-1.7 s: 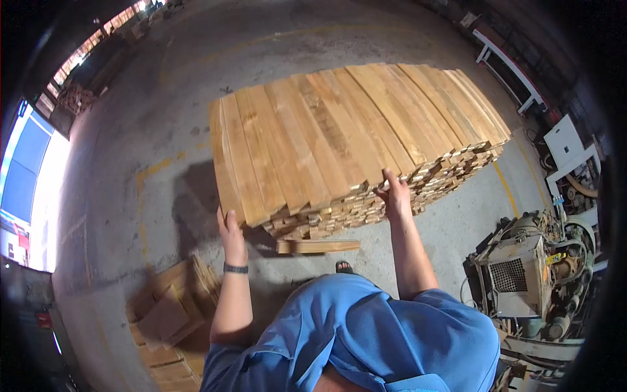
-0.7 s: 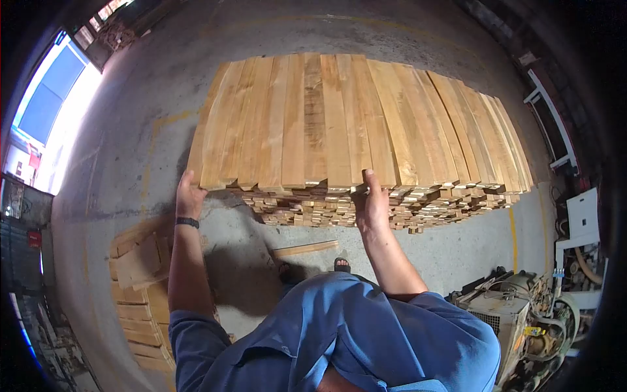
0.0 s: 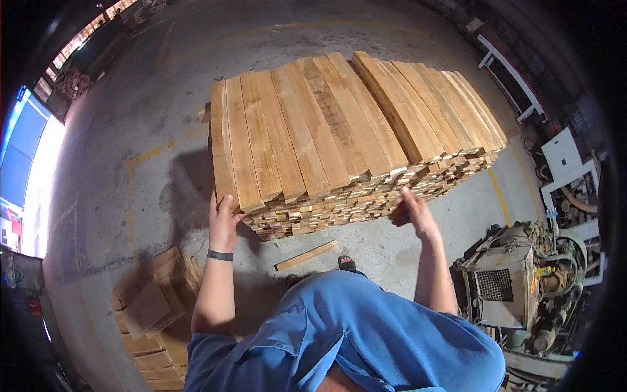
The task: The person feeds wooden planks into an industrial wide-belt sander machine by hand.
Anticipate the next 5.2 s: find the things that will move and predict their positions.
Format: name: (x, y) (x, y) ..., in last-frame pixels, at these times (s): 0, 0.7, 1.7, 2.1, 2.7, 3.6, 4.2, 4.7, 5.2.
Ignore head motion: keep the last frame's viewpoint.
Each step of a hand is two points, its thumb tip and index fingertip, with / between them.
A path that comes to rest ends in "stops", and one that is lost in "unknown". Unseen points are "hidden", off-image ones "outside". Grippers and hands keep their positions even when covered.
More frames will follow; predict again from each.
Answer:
wooden plank with pale edge streak: (220, 145) (213, 162) (210, 164) (214, 205) (232, 248) outside outside stops
light wooden plank: (239, 142) (233, 158) (230, 158) (235, 198) (253, 229) outside outside stops
wooden plank: (259, 137) (251, 153) (248, 151) (256, 191) (270, 210) outside outside outside outside
wooden plank: (278, 134) (249, 163) (251, 157) (255, 205) (307, 239) hidden outside outside outside
left hand: (229, 193)/(225, 180) (225, 211)/(220, 196) (227, 201)/(224, 187) (219, 247)/(223, 227) (276, 295)/(254, 270) outside outside outside outside
right hand: (405, 187)/(395, 202) (372, 160)/(374, 162) (322, 207)/(302, 204) (313, 202)/(288, 209) (333, 220)/(306, 221) outside outside outside outside

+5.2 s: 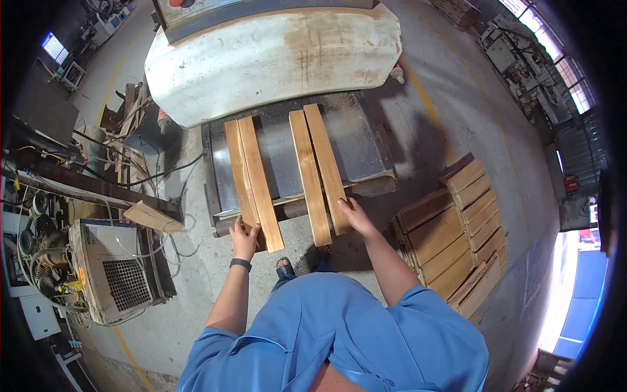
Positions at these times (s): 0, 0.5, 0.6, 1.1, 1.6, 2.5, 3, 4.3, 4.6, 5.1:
wooden plank with pale edge streak: (241, 184) (240, 184) (239, 185) (239, 184) (238, 184) (237, 185) (238, 185) (204, 206) (219, 204) (235, 197)
light wooden plank: (259, 182) (256, 182) (255, 182) (254, 183) (253, 183) (253, 183) (251, 182) (262, 191) (305, 199) (346, 192)
wooden plank: (310, 177) (310, 177) (310, 177) (309, 164) (289, 173) (296, 171) (282, 175) (273, 126) stops
wooden plank: (327, 169) (288, 140) (281, 127) (262, 115) (262, 115) (262, 115) hidden hidden hidden hidden
left hand: (257, 226)/(239, 214) (255, 234)/(244, 226) (254, 232)/(244, 225) (254, 232)/(248, 227) (254, 233)/(247, 227) (253, 233)/(248, 227) (253, 232)/(246, 227) (198, 238)/(219, 230) (219, 238)/(235, 233) (236, 237)/(242, 234)
right hand: (338, 201)/(341, 198) (334, 184)/(339, 166) (330, 165)/(339, 150) (328, 221)/(339, 209) (309, 248)/(306, 224) (315, 221)/(314, 219) (308, 243)/(298, 223) (296, 235)/(296, 229) (323, 230)/(321, 227) (366, 230)/(342, 224)

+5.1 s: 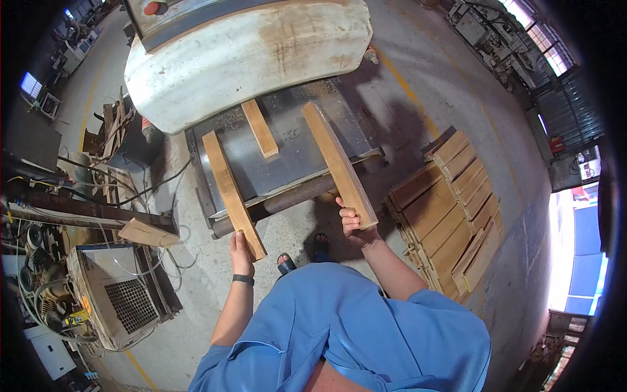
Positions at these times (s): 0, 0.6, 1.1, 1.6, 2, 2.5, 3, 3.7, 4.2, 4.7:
wooden plank with pale edge streak: (230, 194) (244, 177) (247, 173) (236, 137) (232, 127) (227, 118) (226, 112) hidden hidden hidden
light wooden plank: (339, 165) (332, 146) (326, 147) (303, 114) (285, 95) (275, 85) (275, 85) hidden hidden hidden
left hand: (236, 232)/(242, 230) (251, 216)/(247, 216) (274, 240)/(266, 213) (253, 191)/(248, 167) (246, 168)/(241, 143) (239, 150)/(234, 127) (235, 136)/(231, 114) (356, 234)/(366, 228) (333, 360)/(344, 358) outside
right hand: (362, 203)/(338, 201) (348, 194)/(356, 184) (346, 217)/(339, 192) (325, 155)/(314, 137) (305, 112)/(294, 101) (298, 105)/(308, 92) (304, 106)/(305, 104) (351, 287)/(358, 282) (300, 375)/(306, 374) outside

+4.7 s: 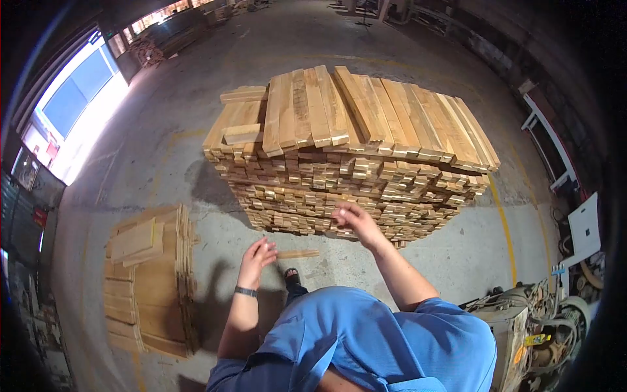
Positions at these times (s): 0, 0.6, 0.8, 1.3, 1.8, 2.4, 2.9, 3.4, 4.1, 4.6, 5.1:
wooden plank: (272, 113) (267, 111) (255, 112) (253, 117) (307, 69) (311, 102) (271, 108) (281, 78) (349, 86) (346, 85) (315, 107)
wooden plank: (286, 110) (281, 108) (269, 112) (268, 116) (327, 67) (328, 102) (285, 106) (299, 77) (364, 91) (362, 91) (333, 111)
wooden plank with dark grain: (301, 107) (295, 104) (283, 110) (284, 113) (350, 62) (342, 96) (301, 100) (320, 70) (377, 90) (376, 93) (352, 112)
wooden plank: (316, 106) (311, 103) (299, 113) (302, 116) (374, 66) (360, 99) (320, 103) (346, 75) (391, 101) (391, 102) (370, 124)
wooden plank: (331, 104) (325, 100) (313, 112) (318, 113) (392, 61) (375, 93) (336, 101) (363, 70) (405, 105) stops
left hand: (264, 245)/(267, 239) (266, 138)/(271, 138) (244, 143)/(251, 140) (243, 148)/(252, 145) (289, 83)/(305, 87) (316, 127)/(322, 131) (268, 125)/(276, 127) (274, 96)/(281, 94) (333, 94)/(330, 102) (340, 98)/(345, 102) (297, 129)/(307, 131)
right hand: (342, 211)/(338, 206) (325, 135)/(318, 139) (325, 148)/(307, 152) (323, 152)/(318, 149) (414, 93)/(416, 103) (393, 117)/(396, 122) (347, 117)/(344, 134) (381, 108)/(382, 113) (408, 124)/(414, 121) (381, 132)/(393, 127) (363, 145)/(360, 145)

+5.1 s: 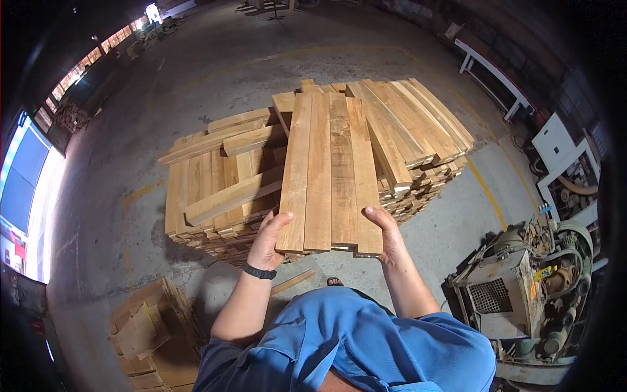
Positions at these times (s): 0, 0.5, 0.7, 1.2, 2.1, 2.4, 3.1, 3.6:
wooden plank: (296, 171) (255, 198) (229, 252) outside outside stops
wooden plank: (318, 171) (282, 187) (249, 233) outside outside stops
wooden plank with dark grain: (342, 169) (308, 171) (267, 210) outside outside outside outside outside
wooden plank: (363, 174) (337, 170) (292, 197) outside outside outside outside outside
left hand: (290, 213)/(297, 205) (277, 270)/(269, 240) (276, 314)/(257, 285) outside outside outside stops
right hand: (370, 210)/(358, 200) (363, 226)/(345, 205) (338, 240)/(314, 223) outside outside outside outside outside

